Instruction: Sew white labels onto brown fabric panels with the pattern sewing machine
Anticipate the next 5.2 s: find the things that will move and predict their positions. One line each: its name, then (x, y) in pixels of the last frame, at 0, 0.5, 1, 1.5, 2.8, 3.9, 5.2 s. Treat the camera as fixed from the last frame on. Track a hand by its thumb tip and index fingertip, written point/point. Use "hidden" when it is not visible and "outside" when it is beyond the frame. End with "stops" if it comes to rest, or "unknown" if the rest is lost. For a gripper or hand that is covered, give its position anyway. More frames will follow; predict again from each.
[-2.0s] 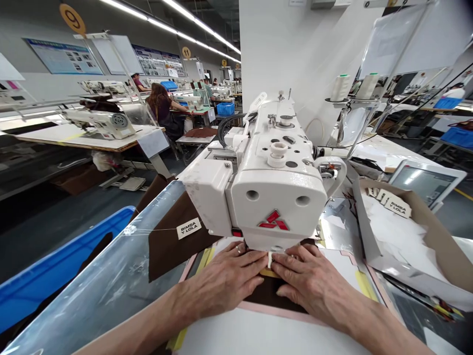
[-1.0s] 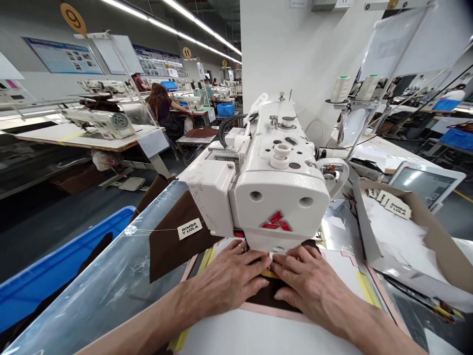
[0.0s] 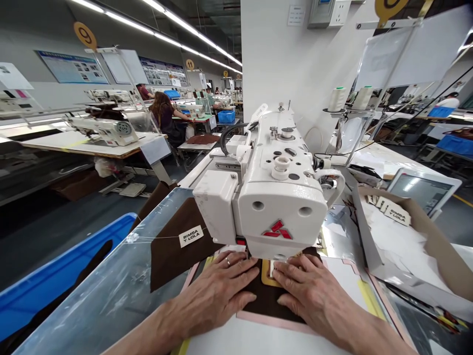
brown fabric panel with white label: (265, 291) (265, 293) (266, 281) (265, 276) (258, 290) (267, 287) (271, 289)
left hand: (249, 293)/(261, 272) (251, 295)/(263, 273) (252, 282)/(262, 265) (253, 273)/(261, 260) (248, 284)/(255, 273) (265, 295)/(275, 274) (261, 296)/(272, 272)
right hand: (279, 296)/(271, 275) (280, 295)/(271, 276) (281, 279)/(271, 268) (283, 272)/(274, 269) (270, 307)/(264, 278) (275, 297)/(267, 278) (300, 312)/(293, 290)

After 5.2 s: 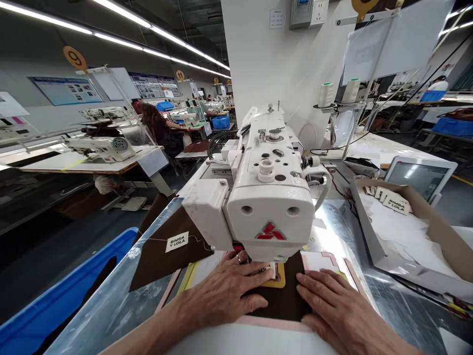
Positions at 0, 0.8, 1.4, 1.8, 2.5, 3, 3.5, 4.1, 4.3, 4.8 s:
brown fabric panel with white label: (275, 292) (277, 290) (277, 291) (278, 290) (278, 279) (273, 274) (267, 279) (279, 291) (278, 291) (241, 311)
left hand: (266, 299)/(275, 274) (254, 298)/(273, 274) (256, 296)/(273, 275) (255, 297)/(273, 275) (258, 286)/(270, 262) (257, 286)/(263, 259) (226, 306)/(238, 280) (249, 306)/(262, 292) (248, 292)/(257, 302) (209, 354)/outside
right hand: (305, 313)/(297, 290) (300, 302)/(294, 286) (301, 302)/(292, 286) (301, 300)/(292, 287) (306, 294)/(295, 278) (312, 295)/(298, 281) (318, 301)/(304, 291) (314, 316)/(302, 301) (304, 306)/(299, 302) (280, 349)/(272, 353)

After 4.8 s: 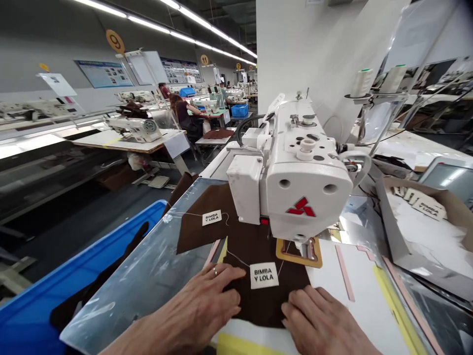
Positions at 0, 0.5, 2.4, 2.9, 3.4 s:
brown fabric panel with white label: (259, 275) (253, 282) (249, 270) (254, 267) (259, 282)
left hand: (231, 302)/(237, 310) (247, 276)/(236, 275) (245, 243)/(242, 240) (245, 238)/(237, 249) (259, 270)/(240, 281)
right hand: (293, 309)/(285, 312) (274, 315)/(265, 306) unknown

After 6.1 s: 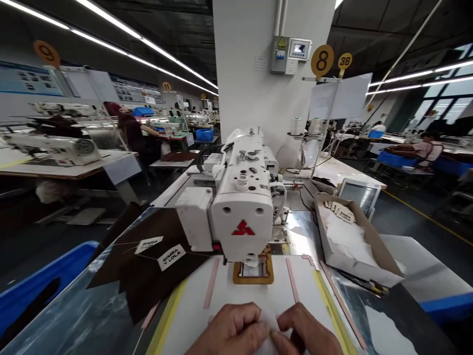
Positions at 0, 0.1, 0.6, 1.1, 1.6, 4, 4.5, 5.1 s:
thin white backing sheet: hidden (260, 322) (253, 296) (252, 281) (252, 279) hidden hidden (255, 274)
plain brown fabric panel: hidden hidden hidden hidden hidden outside outside (253, 331)

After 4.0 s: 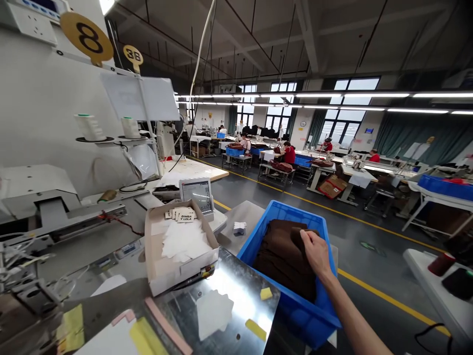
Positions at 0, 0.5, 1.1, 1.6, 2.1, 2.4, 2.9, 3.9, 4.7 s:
plain brown fabric panel: (290, 247) (235, 331) hidden hidden hidden outside outside outside outside

